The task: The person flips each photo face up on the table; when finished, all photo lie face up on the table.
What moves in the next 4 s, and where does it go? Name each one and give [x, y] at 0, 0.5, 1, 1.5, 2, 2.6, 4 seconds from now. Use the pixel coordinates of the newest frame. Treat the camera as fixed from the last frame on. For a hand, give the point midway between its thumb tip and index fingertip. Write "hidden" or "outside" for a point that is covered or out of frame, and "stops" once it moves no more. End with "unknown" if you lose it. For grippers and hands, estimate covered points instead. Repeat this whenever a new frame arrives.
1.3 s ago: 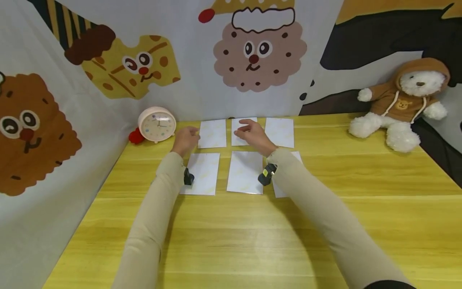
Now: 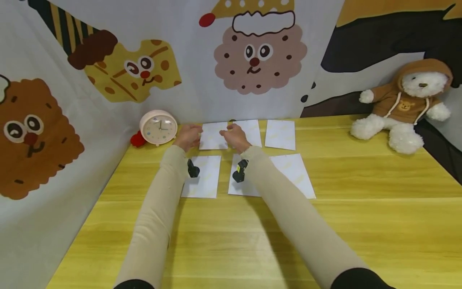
green forest photo with white back: [214, 136] [213, 133] [214, 131] [216, 128] [217, 125] [213, 127] [210, 125]
left hand: [201, 128] [198, 126] [200, 125] [205, 125] [208, 120] [213, 121] [197, 130]
right hand: [224, 129] [219, 132] [209, 131] [210, 131] [210, 123] [213, 120] [222, 129]

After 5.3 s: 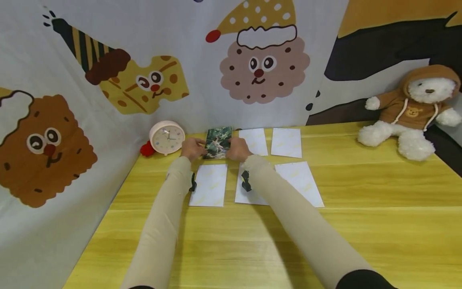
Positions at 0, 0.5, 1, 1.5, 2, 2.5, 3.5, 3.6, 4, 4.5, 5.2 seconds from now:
photo of person in dark suit with white back: [254, 142] [254, 142] [254, 142] [254, 142] [254, 142] [252, 142] [252, 141] [252, 140] [252, 138] [251, 135] [249, 134]
left hand: [207, 148] [207, 150] [207, 151] [213, 140] [238, 140] [244, 140] [239, 136] [239, 136] [239, 133] [242, 133] [246, 127]
right hand: [229, 147] [230, 155] [227, 159] [224, 143] [247, 140] [258, 144] [253, 141] [252, 141] [251, 142] [249, 138] [248, 128]

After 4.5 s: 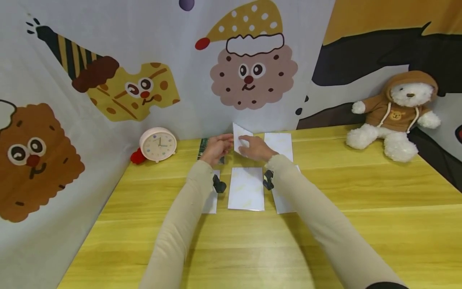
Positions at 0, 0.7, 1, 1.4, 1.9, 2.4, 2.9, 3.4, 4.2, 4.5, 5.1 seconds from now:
photo of person in dark suit with white back: [243, 140] [240, 139] [237, 140] [234, 145] [239, 142] [241, 138] [241, 145] stops
left hand: [233, 138] [237, 132] [239, 132] [239, 138] [240, 144] [233, 145] [233, 149] [234, 152] [234, 153] [233, 152] [256, 149]
right hand: [240, 142] [239, 133] [241, 130] [242, 129] [249, 139] [254, 137] [251, 148] [251, 149] [251, 153] [251, 145] [286, 147]

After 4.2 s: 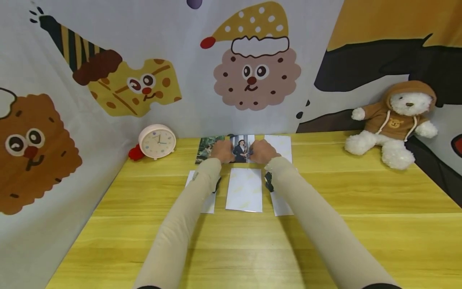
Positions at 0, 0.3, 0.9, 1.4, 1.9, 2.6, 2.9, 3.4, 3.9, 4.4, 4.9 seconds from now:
dark gym photo with white back: [279, 149] [279, 149] [279, 149] [276, 150] [276, 150] [277, 150] [276, 148] [273, 141] [274, 140] [270, 138] [271, 129]
left hand: [234, 153] [233, 153] [257, 150] [266, 150] [261, 154] [266, 152] [264, 145] [270, 140] [278, 134] [280, 134] [266, 136]
right hand: [251, 155] [252, 147] [286, 150] [286, 152] [285, 151] [281, 154] [280, 155] [276, 143] [280, 132] [283, 126] [286, 129]

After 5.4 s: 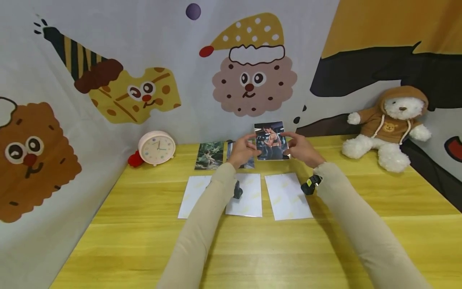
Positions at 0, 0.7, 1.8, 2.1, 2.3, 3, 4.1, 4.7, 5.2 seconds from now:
dark gym photo with white back: [271, 140] [274, 147] [275, 153] stops
left hand: [261, 144] [262, 153] [262, 164] [262, 164] [264, 167] [233, 148] [192, 180] [192, 190] [198, 192]
right hand: [285, 143] [286, 150] [287, 155] [286, 154] [286, 154] [281, 145] [248, 161] [222, 182] [217, 183]

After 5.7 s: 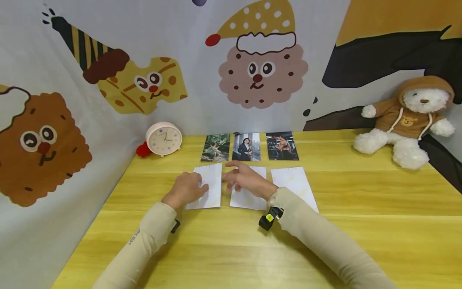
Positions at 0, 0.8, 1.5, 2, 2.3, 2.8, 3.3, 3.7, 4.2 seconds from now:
motorcycle photo with white back: [206, 186] [205, 180] [207, 181] [210, 179] [210, 180] [207, 168] [207, 172] [206, 180] [207, 183]
left hand: [205, 185] [213, 176] [209, 165] [205, 160] [204, 167] [192, 167] [193, 174] [195, 183] [197, 186]
right hand: [224, 170] [218, 170] [210, 167] [208, 165] [207, 169] [216, 169] [220, 171] [218, 179] [217, 186]

